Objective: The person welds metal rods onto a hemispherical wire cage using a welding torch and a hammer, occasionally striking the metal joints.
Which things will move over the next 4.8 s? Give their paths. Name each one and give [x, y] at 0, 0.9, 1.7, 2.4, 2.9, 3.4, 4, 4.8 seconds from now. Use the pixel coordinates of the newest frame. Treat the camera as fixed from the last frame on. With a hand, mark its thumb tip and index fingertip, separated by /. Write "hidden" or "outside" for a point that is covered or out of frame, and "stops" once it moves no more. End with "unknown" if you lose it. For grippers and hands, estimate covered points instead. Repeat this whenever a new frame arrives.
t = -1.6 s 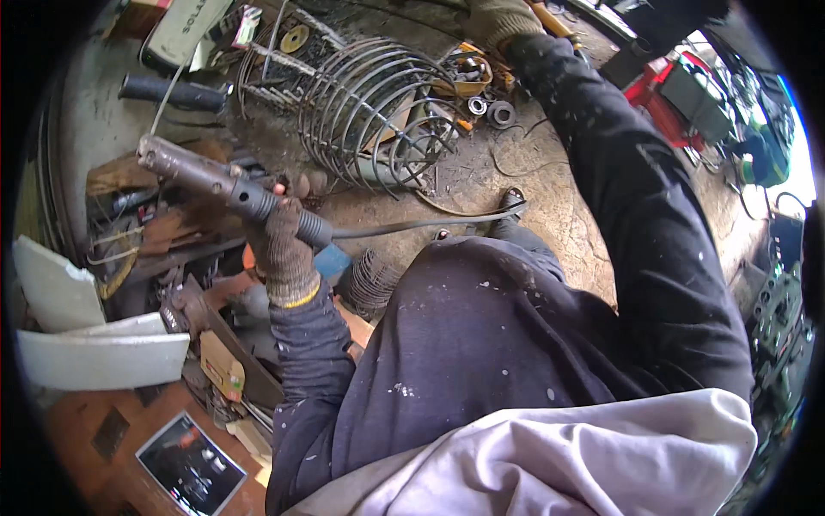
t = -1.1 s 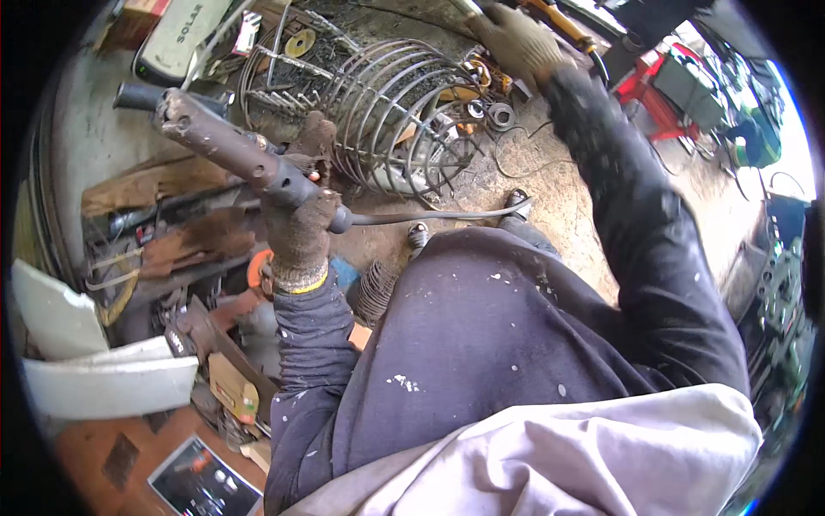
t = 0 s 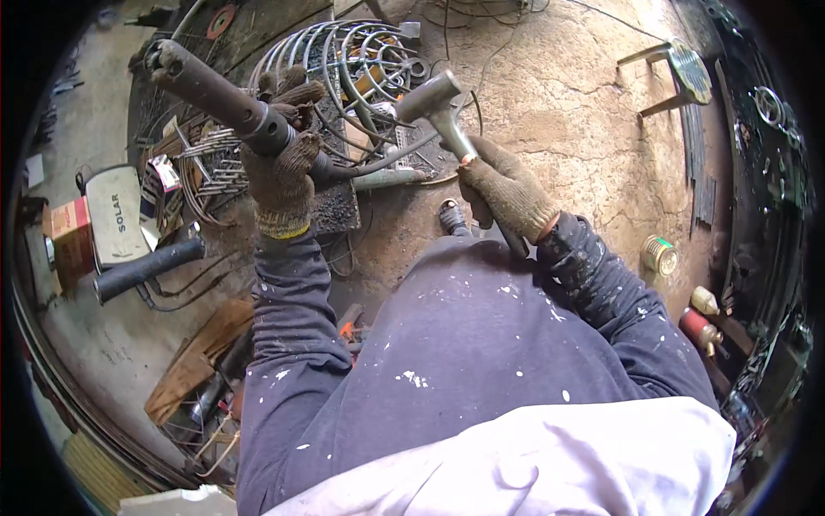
welding torch (electrode holder): [235, 110] [218, 128] [220, 125] [212, 135] [214, 133] [214, 133] [216, 136] [216, 164]
metal hammer: [446, 124] [471, 119] [471, 116] [470, 111] [502, 105] [495, 106] [496, 105] outside
left hand: [317, 130]/[300, 97] [306, 134]/[280, 107] [295, 132]/[286, 125] [284, 135]/[262, 128] [288, 135]/[269, 129] [286, 131]/[267, 124] [278, 129]/[265, 121] [291, 159]/[250, 147]
right hand: [465, 162]/[452, 146] [474, 158]/[458, 143] [470, 158]/[456, 144] [471, 149]/[454, 134] [488, 144]/[467, 127] [471, 151]/[454, 133] [500, 142]/[482, 126] [428, 2]/outside

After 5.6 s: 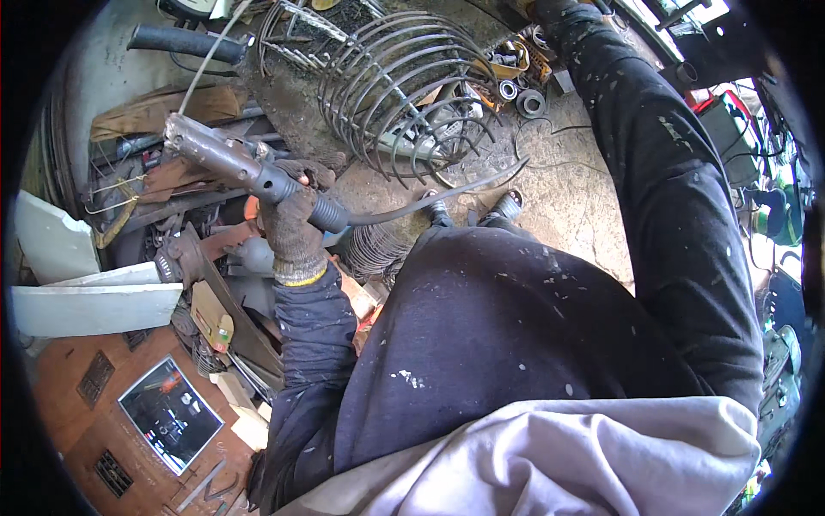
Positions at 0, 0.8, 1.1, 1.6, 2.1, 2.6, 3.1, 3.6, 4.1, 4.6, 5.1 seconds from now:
welding torch (electrode holder): [247, 172] [278, 194] [278, 211] [311, 266] [301, 240] [314, 243] [319, 243] [324, 230] [315, 233] [305, 242] [305, 248]
thin metal rod: hidden outside outside outside [522, 143] [393, 205] [393, 199] [393, 199] [386, 198] [381, 234] hidden
left hand: [305, 187]/[295, 169] [328, 216]/[317, 192] [329, 231]/[319, 206] [360, 266]/[349, 256] [354, 253]/[349, 236] [359, 266]/[354, 245] [368, 270]/[358, 247] [373, 264]/[358, 229] [366, 267]/[359, 240] [350, 269]/[338, 247] [354, 268]/[342, 247]
right hand: outside [571, 118]/[587, 95] [513, 34]/[522, 18] [509, 10]/[511, 2] [642, 191]/[627, 152] [551, 228]/[532, 189] [516, 230]/[505, 190] [516, 245]/[506, 205] [514, 241]/[506, 205] [544, 289]/[539, 238] [340, 72]/[347, 57]

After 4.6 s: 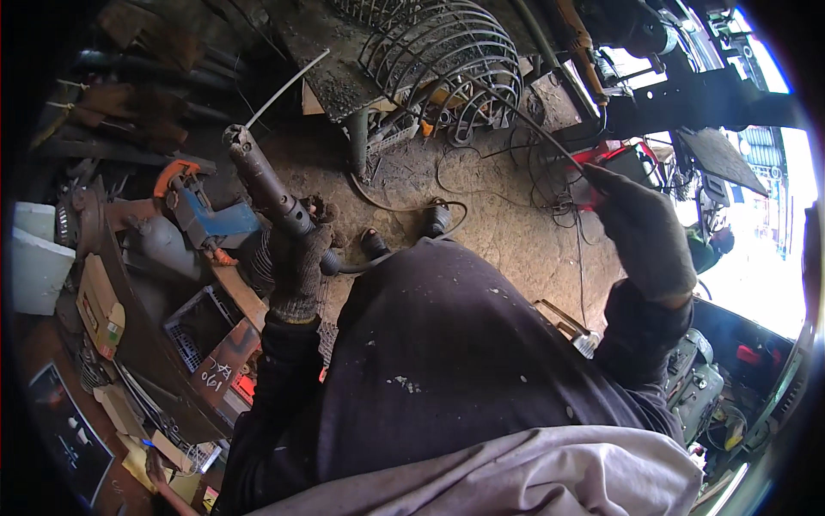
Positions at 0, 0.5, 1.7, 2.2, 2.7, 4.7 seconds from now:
welding torch (electrode holder): [271, 191] [269, 198] [294, 160] stops
left hand: [321, 230]/[307, 205] [327, 229]/[314, 206] [327, 213]/[309, 198] [326, 211]/[314, 188] [321, 209]/[308, 183] [324, 206]/[318, 195]
right hand: [598, 198]/[587, 166] [417, 19]/[418, 13] stops

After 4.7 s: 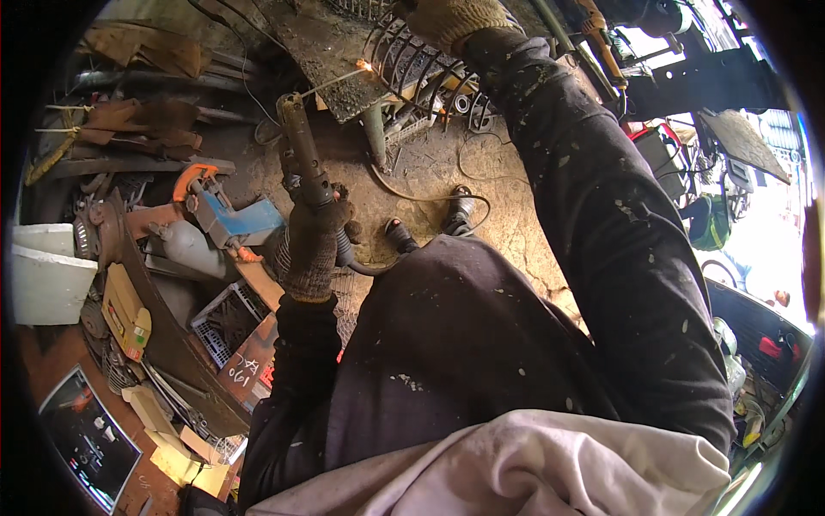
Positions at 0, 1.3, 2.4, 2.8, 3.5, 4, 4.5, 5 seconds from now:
welding torch (electrode holder): [305, 161] [270, 197] [284, 190] [303, 198] [332, 207] [329, 213] [332, 181] [328, 161]
thin metal rod: hidden hidden [513, 117] [515, 110] [506, 97] [508, 103] [512, 103] [514, 107]
left hand: [340, 206]/[334, 195] [324, 222]/[316, 211] [342, 229]/[329, 207] [362, 237]/[342, 209] [398, 246]/[370, 218] [391, 256]/[368, 225] [368, 241]/[357, 210] [353, 215]/[347, 188]

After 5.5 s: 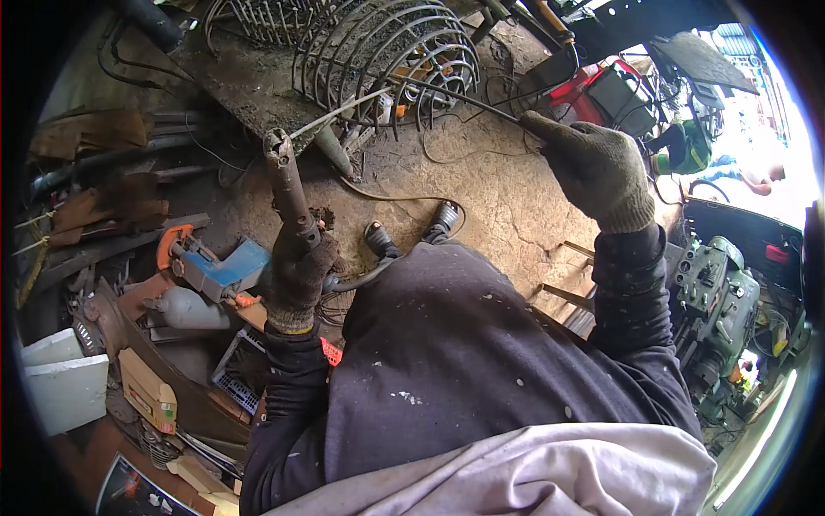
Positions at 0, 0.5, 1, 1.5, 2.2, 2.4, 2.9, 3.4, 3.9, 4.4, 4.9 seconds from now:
welding torch (electrode holder): [290, 196] [293, 190] [292, 190] [276, 200] [289, 192] [290, 189] [291, 187] [292, 191] [280, 202] [278, 203] [268, 217]
thin metal rod: [462, 98] [476, 103] [474, 103] [466, 101] [467, 100] [466, 99] [484, 109] [492, 116] [478, 105] [470, 101] [522, 116]
left hand: [328, 244]/[317, 226] [335, 240]/[326, 216] [331, 239]/[325, 226] [317, 245]/[305, 225] [330, 237]/[319, 219] [332, 237]/[322, 220] [325, 237]/[321, 219] [328, 240]/[318, 219] [320, 237]/[301, 206] [326, 243]/[311, 222] [327, 245]/[314, 217]
right hand: [551, 147]/[529, 117] [550, 152]/[535, 120] [547, 147]/[530, 117] [548, 146]/[527, 118] [549, 148]/[529, 119] [549, 150]/[527, 120] [548, 153]/[537, 122] [556, 149]/[541, 127] [546, 150]/[526, 118] [545, 146]/[526, 118] [553, 175]/[538, 144]

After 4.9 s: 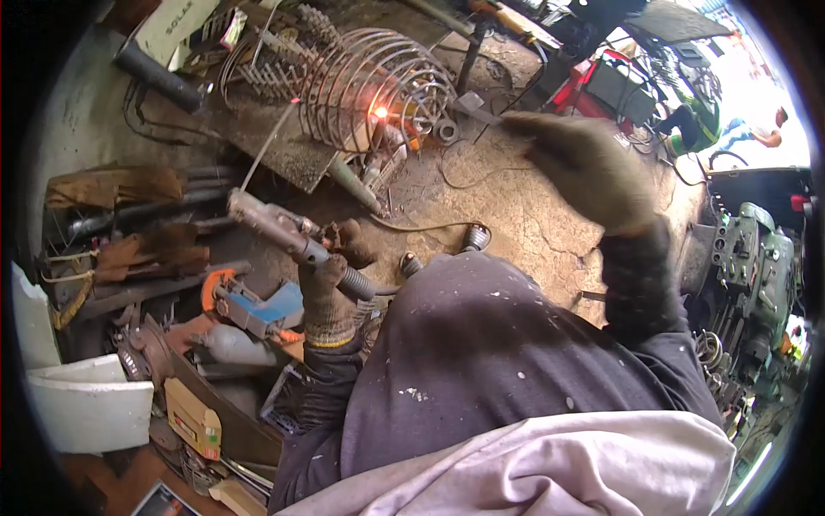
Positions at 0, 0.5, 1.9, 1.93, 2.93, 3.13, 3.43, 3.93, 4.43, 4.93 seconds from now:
welding torch (electrode holder): [291, 240] [273, 248] [276, 85] [285, 80] [322, 63] [319, 63] [319, 62] [313, 66] [304, 57] [230, 195]
metal hammer: [436, 13] [436, 13] [466, 160] [461, 173] [404, 192] [406, 189] [405, 192] [404, 194] [501, 118] [433, 14]
thin metal rod: [474, 112] [352, 238] [328, 177] [331, 174] [351, 160] [349, 159] [350, 160] [345, 158] [346, 154] [323, 200]
left hand: [344, 258]/[331, 237] [321, 247]/[303, 215] [305, 118]/[301, 89] [311, 114]/[308, 84] [346, 101]/[336, 76] [348, 101]/[339, 78] [350, 98]/[336, 78] [347, 99]/[333, 79] [339, 100]/[329, 81] [286, 190]/[261, 178]
right hand: [517, 155]/[496, 132] [424, 179]/[410, 164] [477, 190]/[482, 175] [470, 206]/[476, 187] [427, 219]/[425, 192] [429, 221]/[428, 196] [428, 224]/[427, 200] [429, 228]/[431, 204] [492, 151]/[495, 146] [433, 22]/[439, 25]

